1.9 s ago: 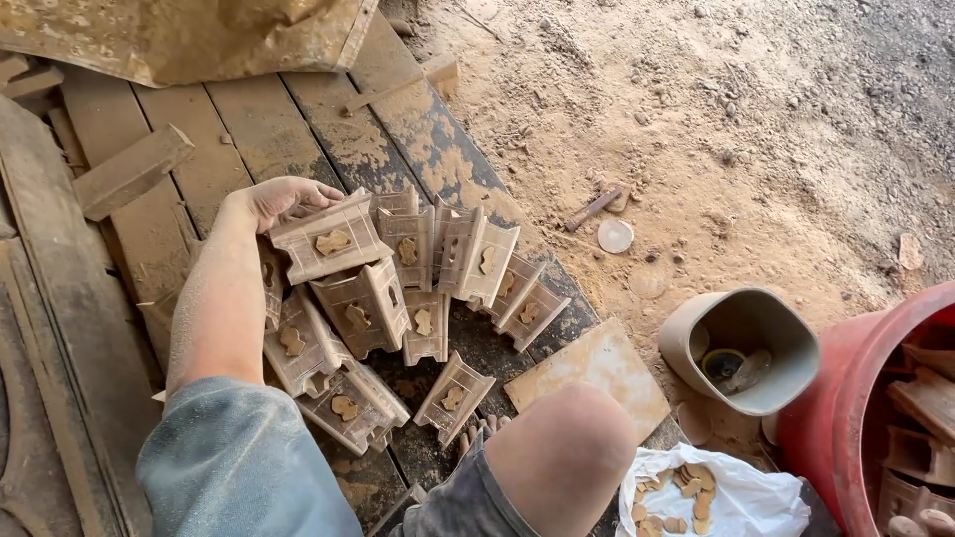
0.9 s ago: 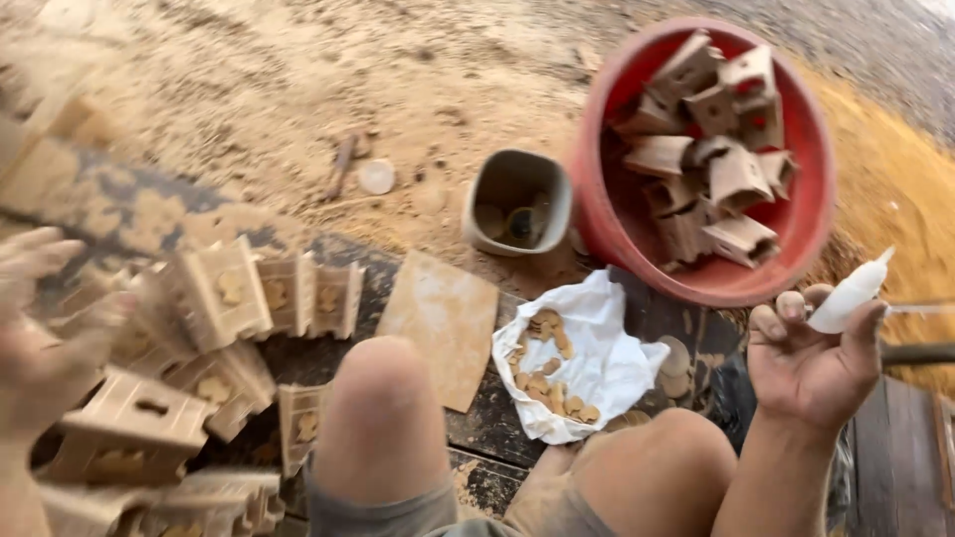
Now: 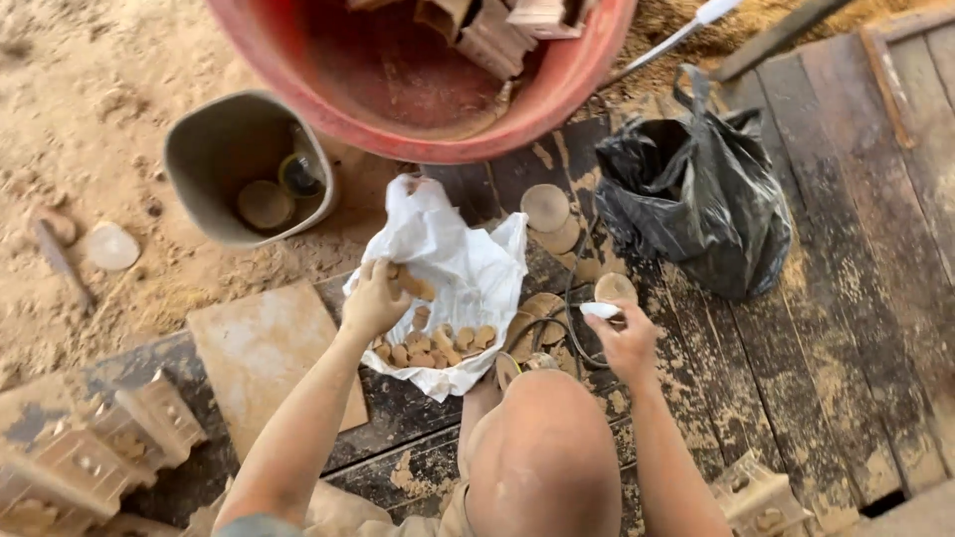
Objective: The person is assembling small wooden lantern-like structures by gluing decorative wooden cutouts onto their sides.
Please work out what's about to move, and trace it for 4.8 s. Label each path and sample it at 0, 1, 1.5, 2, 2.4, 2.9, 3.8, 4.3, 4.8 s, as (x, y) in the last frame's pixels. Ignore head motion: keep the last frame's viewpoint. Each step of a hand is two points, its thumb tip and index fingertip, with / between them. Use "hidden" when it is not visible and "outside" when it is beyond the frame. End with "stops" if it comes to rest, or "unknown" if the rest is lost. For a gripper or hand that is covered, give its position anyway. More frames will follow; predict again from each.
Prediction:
small white glue bottle: (600, 310) (540, 282) stops
hollow wooden lantern body: outside outside outside outside outside outside outside outside (242, 220)
hollow wooden lantern body: outside outside outside outside outside outside (396, 44) stops
left hand: (410, 301)/(388, 262) (329, 156)/(318, 143) (282, 60)/(259, 11) (276, 59)/(265, 18) (281, 59)/(267, 22) (284, 51)/(265, 19) (298, 48)/(266, 18) (336, 78)/(284, 8) (245, 253)/(160, 199)
right hand: (590, 317)/(607, 307) (565, 293)/(574, 258) (473, 13)/outside outside outside outside outside (416, 12)/(418, 1) (331, 158)/(307, 113)

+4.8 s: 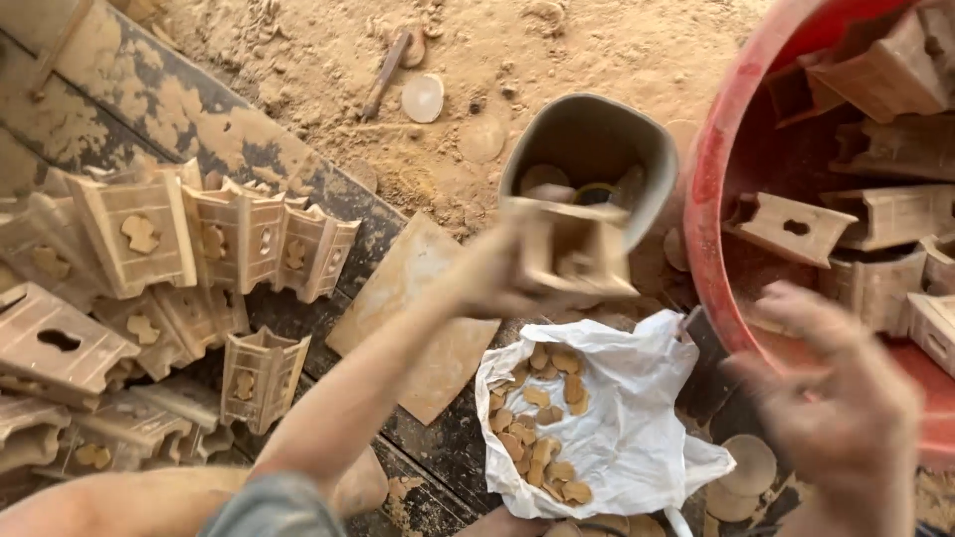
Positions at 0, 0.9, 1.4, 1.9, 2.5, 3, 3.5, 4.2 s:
hollow wooden lantern body: (567, 249) (377, 273) (372, 265) stops
hollow wooden lantern body: (794, 227) (767, 221) (728, 246) (470, 332) (424, 326) (435, 323) (429, 321) (420, 318)
hollow wooden lantern body: (900, 213) (900, 213) (900, 213) (900, 213) (900, 213) (854, 217) (907, 223) outside
hollow wooden lantern body: (870, 291) (870, 291) (870, 291) (870, 291) (869, 278) (833, 280) (798, 301) (383, 450)
left hand: (558, 301)/(564, 204) (390, 305)/(353, 267) (569, 291)/(559, 218) (452, 324)/(481, 280) (396, 336)/(415, 293) (418, 333)/(416, 290) (517, 311)/(521, 231) (191, 510)/(219, 420)
right hand: (737, 343)/(773, 294) (757, 241)/(822, 216) (699, 300)/(716, 303) (778, 259)/(813, 233) (854, 272)/(851, 234) (841, 281)/(837, 272) (825, 316)/(881, 309) (400, 497)/(378, 511)

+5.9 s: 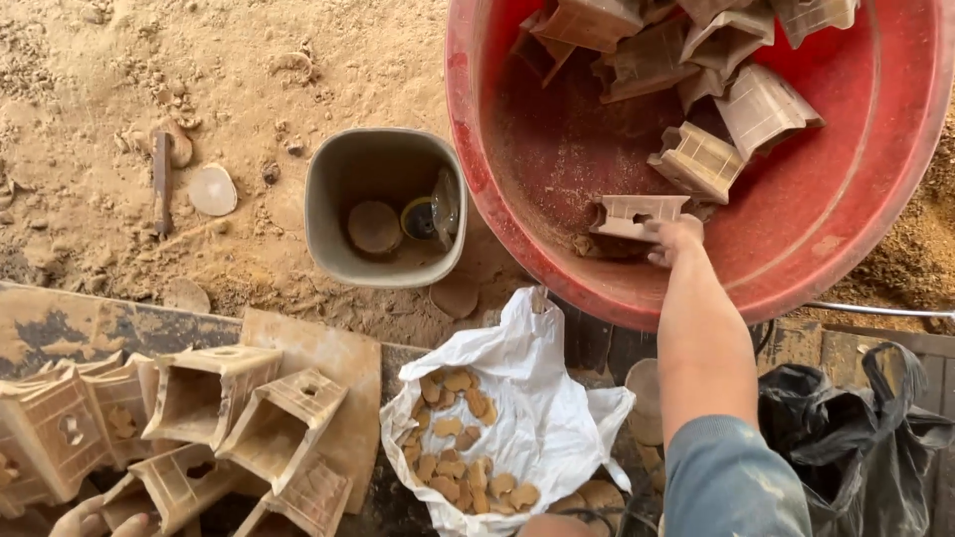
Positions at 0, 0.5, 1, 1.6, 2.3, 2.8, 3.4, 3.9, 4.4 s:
hollow wooden lantern body: (642, 219) (640, 179) hidden outside outside outside outside outside outside
right hand: (646, 227)/(671, 218) (627, 216)/(644, 197) unknown

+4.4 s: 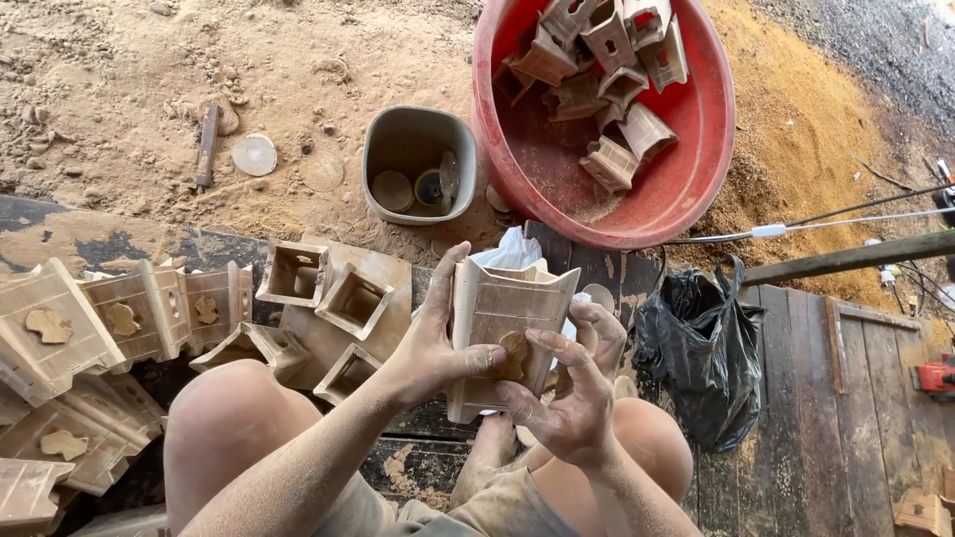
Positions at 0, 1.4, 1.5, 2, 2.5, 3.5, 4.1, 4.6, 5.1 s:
small white glue bottle: (583, 348) (583, 348) (583, 348) (583, 348) (583, 348) (593, 347) (624, 320) (546, 316) (532, 318)
hollow wooden lantern body: (507, 340) (502, 337) (504, 336) (503, 340) (497, 333) (515, 283) (472, 317) (453, 313) (453, 302)
small decorative wooden cutout: (512, 355) (506, 349) (507, 348) (505, 350) (500, 347) (517, 307) (480, 338) (461, 346) (462, 338)
left hand: (500, 354)/(468, 244) (498, 349)/(462, 254) (499, 349)/(462, 254) (499, 351)/(464, 257) (492, 346)/(449, 250) (549, 296)/(493, 200) (483, 341)/(417, 236) (464, 349)/(389, 233) (462, 343)/(389, 232)
right hand: (502, 387)/(535, 339) (525, 377)/(525, 365) (525, 377)/(525, 369) (522, 373)/(524, 367) (610, 381)/(631, 343) (582, 346)/(590, 344) (620, 345)/(617, 317) (578, 314)/(558, 297) (549, 318)/(556, 304)

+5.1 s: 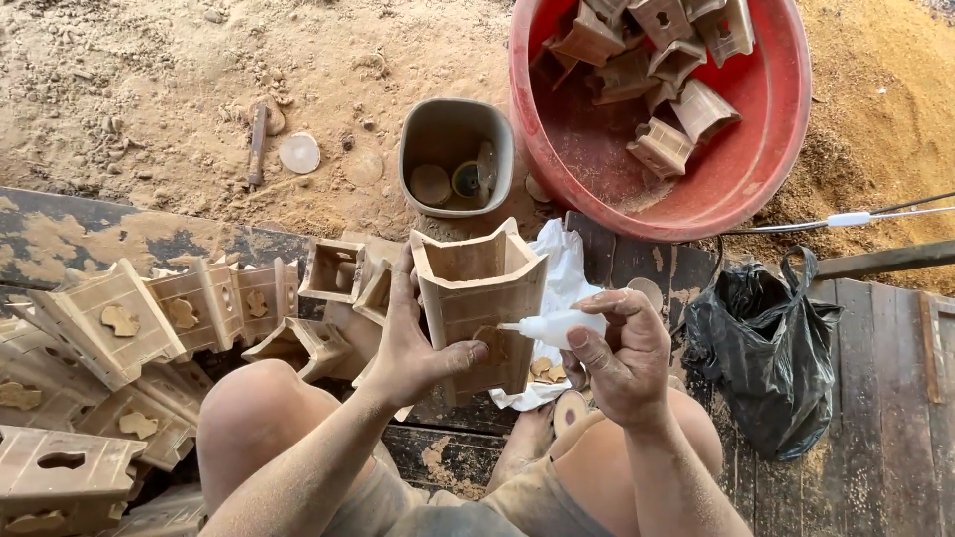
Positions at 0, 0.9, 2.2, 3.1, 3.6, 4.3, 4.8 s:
small white glue bottle: (561, 328) (561, 331) (567, 343) (570, 350) (565, 352) stops
hollow wooden lantern body: (479, 309) (483, 313) (484, 320) (478, 325) stops
left hand: (487, 353)/(416, 236) (486, 352)/(418, 234) (478, 355)/(431, 238) (471, 342)/(456, 268) (472, 344)/(461, 271) (468, 345)/(473, 272) (473, 341)/(477, 280)
right hand: (580, 329)/(588, 313) (574, 331)/(590, 317) (575, 358)/(604, 336) (577, 359)/(609, 340) (570, 361)/(601, 341) (572, 365)/(603, 344) (564, 369)/(601, 349)

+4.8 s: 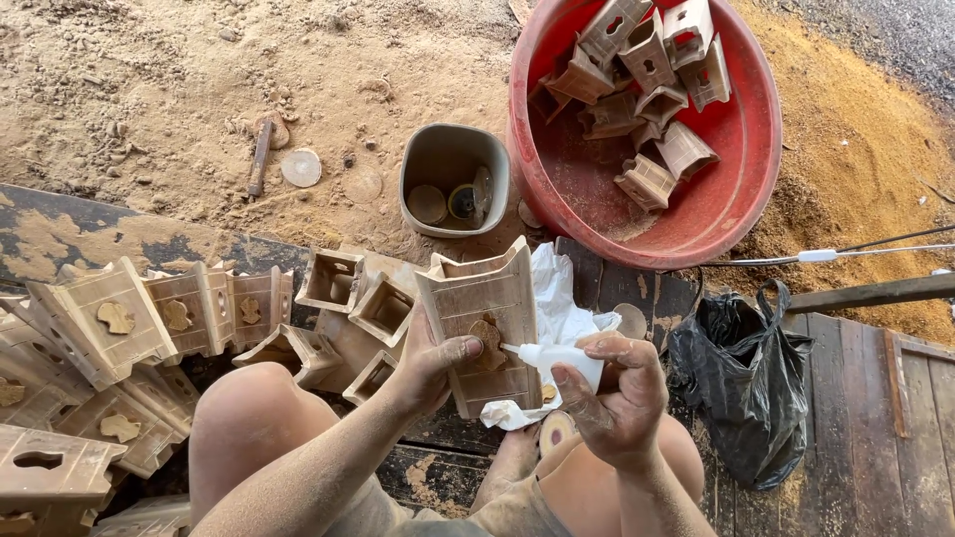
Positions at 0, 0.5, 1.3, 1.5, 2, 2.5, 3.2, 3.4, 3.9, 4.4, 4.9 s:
small white glue bottle: (563, 364) (586, 357) (587, 346) (574, 342) (556, 340) (549, 340) (540, 345) (538, 345) (538, 347) (538, 347) (549, 349)
hollow wooden lantern body: (480, 334) (485, 340) (496, 316) (493, 323) (483, 324) (481, 324) stops
small decorative wooden cutout: (485, 345) (485, 346) (513, 311) (514, 315) (507, 312) stops
left hand: (478, 342)/(481, 288) (474, 347)/(485, 293) (480, 333)/(444, 263) (486, 330)/(451, 276) (483, 329)/(445, 274) (486, 328)/(446, 276) (486, 327)/(442, 274) stops
right hand: (562, 374)/(597, 356) (598, 366)/(627, 354) (594, 366)/(632, 346) (582, 356)/(613, 337) (560, 353)/(585, 337) (546, 354)/(572, 337) (533, 354)/(562, 345) (531, 352)/(559, 347) (531, 355)/(561, 352) (530, 355)/(560, 350) (543, 355)/(580, 355)

